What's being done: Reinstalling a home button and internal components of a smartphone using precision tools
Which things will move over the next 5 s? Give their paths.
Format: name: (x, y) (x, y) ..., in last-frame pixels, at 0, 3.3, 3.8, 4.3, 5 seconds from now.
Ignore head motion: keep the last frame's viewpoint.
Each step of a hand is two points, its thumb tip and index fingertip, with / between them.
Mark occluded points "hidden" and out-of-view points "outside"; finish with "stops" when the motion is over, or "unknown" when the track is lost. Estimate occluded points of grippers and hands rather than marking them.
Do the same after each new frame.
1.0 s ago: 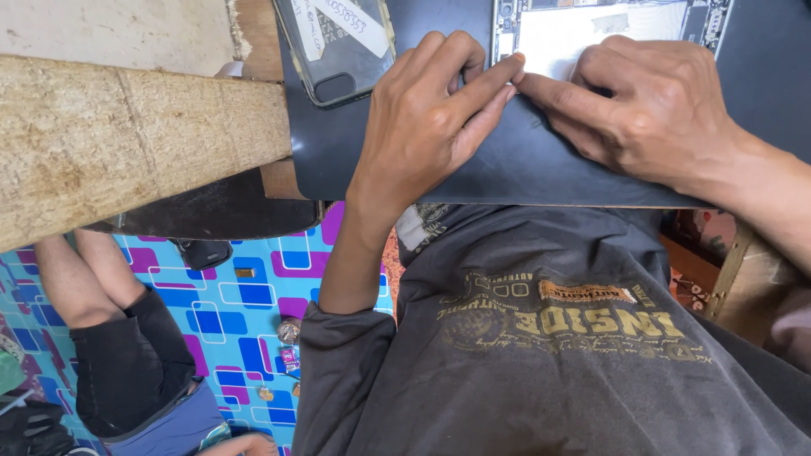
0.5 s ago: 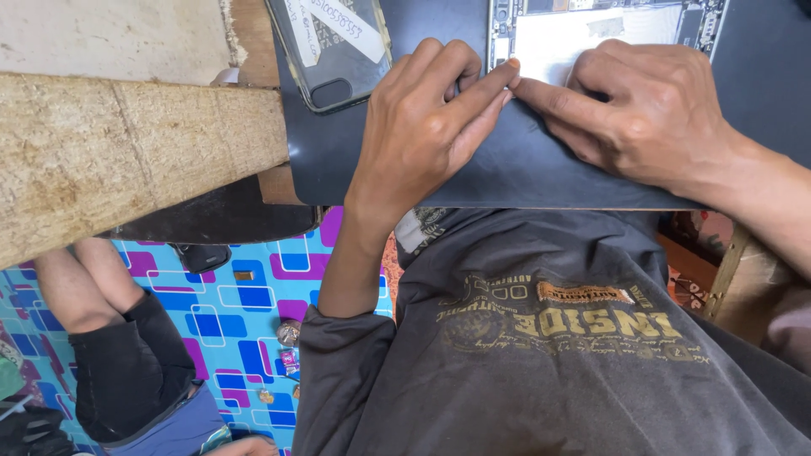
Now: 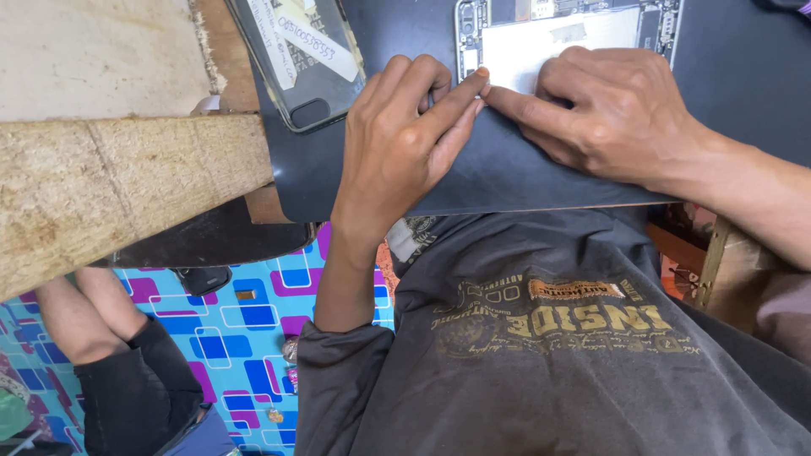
left hand: (477, 93)/(483, 74) (472, 104)/(466, 68) (466, 103)/(462, 70) (470, 104)/(465, 70) (478, 102)/(468, 65)

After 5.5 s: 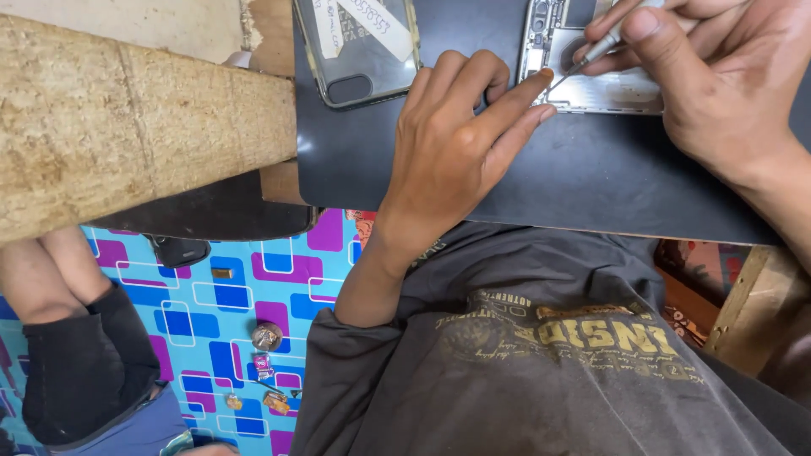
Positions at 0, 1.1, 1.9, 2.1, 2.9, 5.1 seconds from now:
silver precision screwdriver with blue cap: (621, 29) (621, 31) (636, 46) (634, 49) (634, 55) hidden
left hand: (550, 105)/(546, 76) (541, 93)/(549, 74) (550, 109)/(552, 74) (550, 111)/(552, 72) (549, 111)/(548, 71) (569, 108)/(570, 61)
right hand: (630, 9)/(618, 37) (621, 21)/(606, 50) (622, 52)/(798, 8) (615, 65)/(789, 3) (586, 79)/(713, 11) unknown

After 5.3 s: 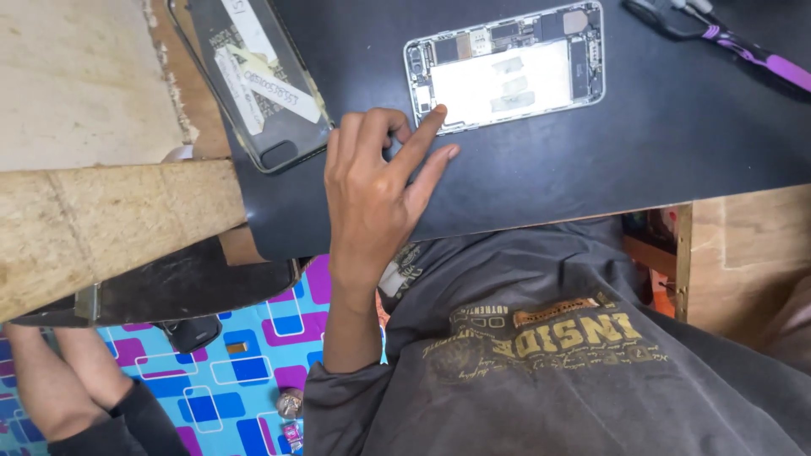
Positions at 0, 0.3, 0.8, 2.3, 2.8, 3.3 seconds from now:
left hand: (452, 145)/(439, 112) (445, 148)/(430, 117) (451, 152)/(438, 119) (441, 156)/(415, 124) (446, 150)/(422, 116) (459, 155)/(431, 107)

